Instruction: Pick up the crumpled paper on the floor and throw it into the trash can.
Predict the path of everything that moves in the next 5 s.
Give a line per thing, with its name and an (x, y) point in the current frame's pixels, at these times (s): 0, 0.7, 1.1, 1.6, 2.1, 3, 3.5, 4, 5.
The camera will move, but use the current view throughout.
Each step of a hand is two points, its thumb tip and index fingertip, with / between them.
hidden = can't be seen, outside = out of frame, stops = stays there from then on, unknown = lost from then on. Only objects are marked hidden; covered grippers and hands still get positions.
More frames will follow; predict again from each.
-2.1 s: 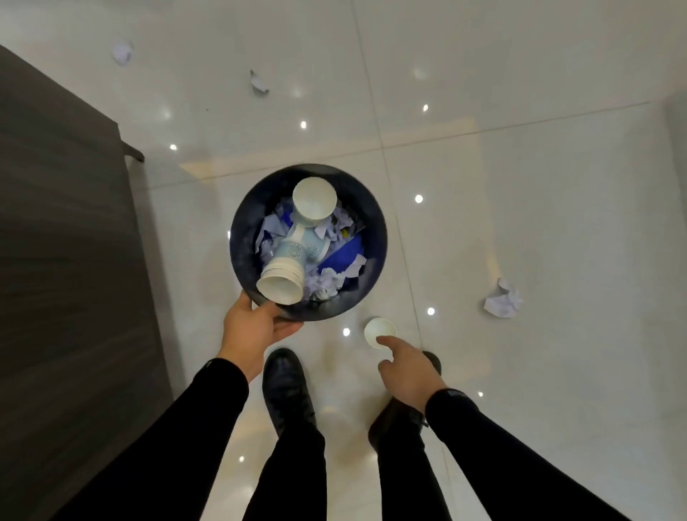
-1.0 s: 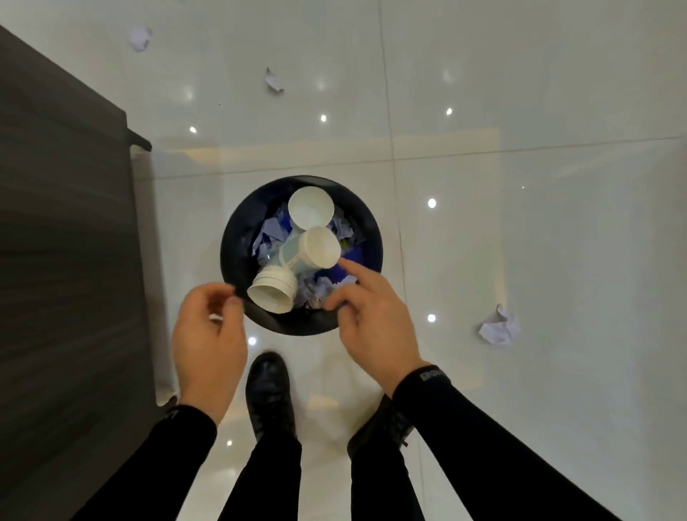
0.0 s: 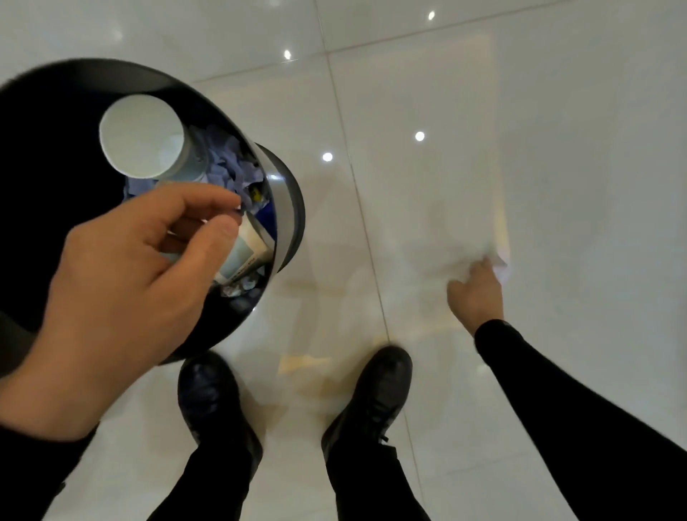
black round trash can: (134, 209) (170, 218) outside outside outside outside outside outside hidden
blue and white paper cup: (243, 249) (175, 246) hidden outside outside outside outside outside hidden
large crumpled white paper: (497, 265) (130, 207) outside outside outside outside outside outside hidden
left hand: (210, 210)/(222, 193) outside/(24, 284) unknown
right hand: (458, 285)/(475, 263) (215, 244)/(295, 183) outside outside outside unknown

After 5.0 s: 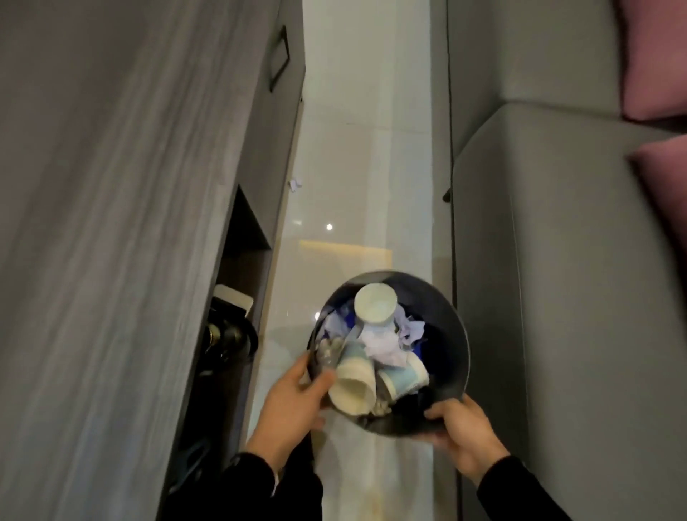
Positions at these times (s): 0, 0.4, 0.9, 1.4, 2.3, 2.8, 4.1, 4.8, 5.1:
black round trash can: (389, 353) (421, 226) (399, 221) (394, 214) (392, 113) (387, 127) outside outside outside
blue and white paper cup: (404, 377) (423, 255) (402, 238) (397, 232) (397, 126) (388, 134) outside outside outside
large crumpled white paper: (383, 343) (414, 228) (393, 220) (388, 213) (385, 113) (380, 127) outside outside outside
small crumpled paper scrap: (332, 300) (332, 300) (335, 298) (314, 201) hidden hidden hidden hidden hidden
left hand: (334, 371)/(331, 358) (325, 310)/(329, 305) (334, 306)/(338, 297) (327, 204)/(321, 194) (317, 145)/(308, 148) (313, 174)/(303, 173) outside outside outside
right hand: (428, 422)/(422, 390) (432, 276)/(431, 263) (412, 258)/(411, 246) (404, 250)/(405, 244) (409, 137)/(407, 132) (400, 147)/(399, 138) outside outside outside

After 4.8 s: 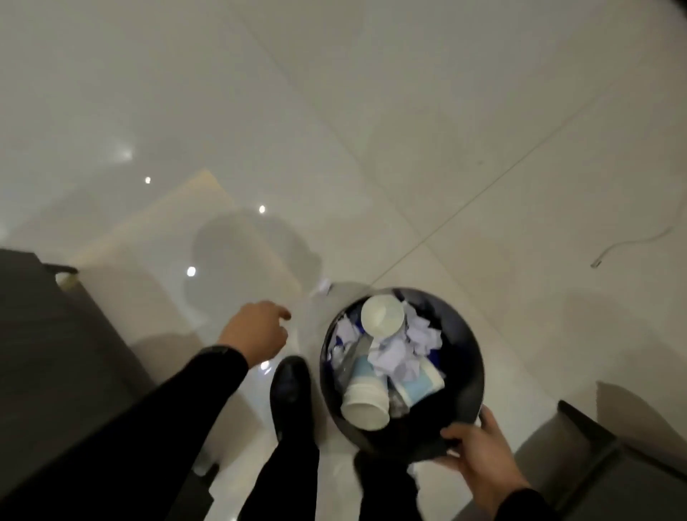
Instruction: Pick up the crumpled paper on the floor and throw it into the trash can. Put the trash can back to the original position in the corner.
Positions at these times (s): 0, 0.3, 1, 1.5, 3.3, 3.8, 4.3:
black round trash can: (403, 374) (401, 342) (393, 331) (378, 260) hidden hidden hidden
blue and white paper cup: (419, 381) (411, 346) (412, 334) (414, 296) hidden hidden hidden
large crumpled white paper: (393, 356) (389, 329) (389, 321) (374, 256) hidden hidden hidden
tiny crumpled paper wad: (324, 286) (324, 286) (317, 248) hidden hidden hidden hidden
left hand: (278, 325)/(287, 311) (307, 308)/(323, 292) (321, 274)/(317, 243) (214, 277)/(239, 258) unknown
right hand: (443, 444)/(447, 405) (436, 391)/(437, 362) (437, 372)/(434, 345) (457, 342)/(449, 296) unknown

